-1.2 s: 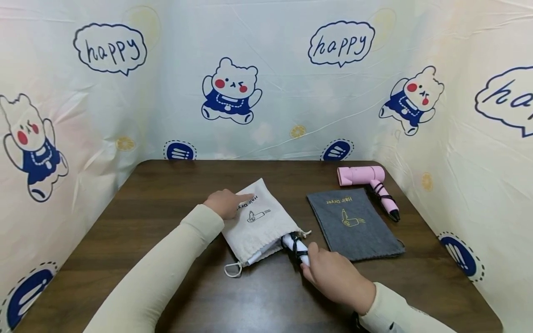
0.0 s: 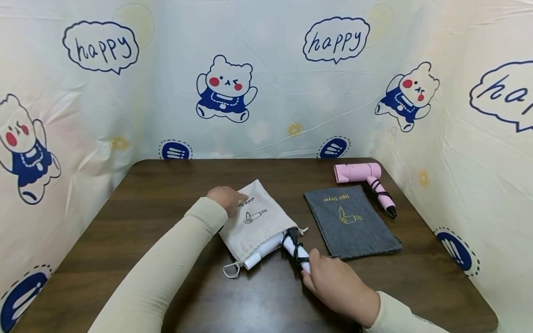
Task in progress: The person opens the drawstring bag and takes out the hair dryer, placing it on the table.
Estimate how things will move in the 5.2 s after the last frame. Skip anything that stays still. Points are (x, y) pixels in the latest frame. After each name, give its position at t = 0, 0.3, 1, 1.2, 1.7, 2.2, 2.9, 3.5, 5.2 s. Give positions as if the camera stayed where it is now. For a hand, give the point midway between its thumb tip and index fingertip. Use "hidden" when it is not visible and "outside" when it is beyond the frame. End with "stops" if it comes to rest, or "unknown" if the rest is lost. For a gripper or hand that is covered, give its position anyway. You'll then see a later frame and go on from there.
white hair dryer with black cord: (285, 240) (286, 241) (287, 241) (288, 242) (288, 243) (289, 244) (290, 245) (293, 247) (296, 204)
right hand: (302, 272) (303, 275) (306, 279) (307, 280) (308, 283) (310, 286) (313, 290) (317, 295) (314, 247)

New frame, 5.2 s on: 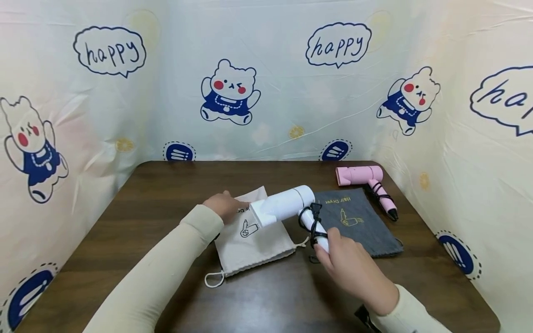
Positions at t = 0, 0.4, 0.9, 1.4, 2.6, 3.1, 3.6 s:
white hair dryer with black cord: (298, 205) (290, 195) (284, 186) (282, 180) (279, 176) stops
right hand: (316, 248) (304, 230) (294, 218) (287, 206) (283, 199) (257, 216) (253, 242)

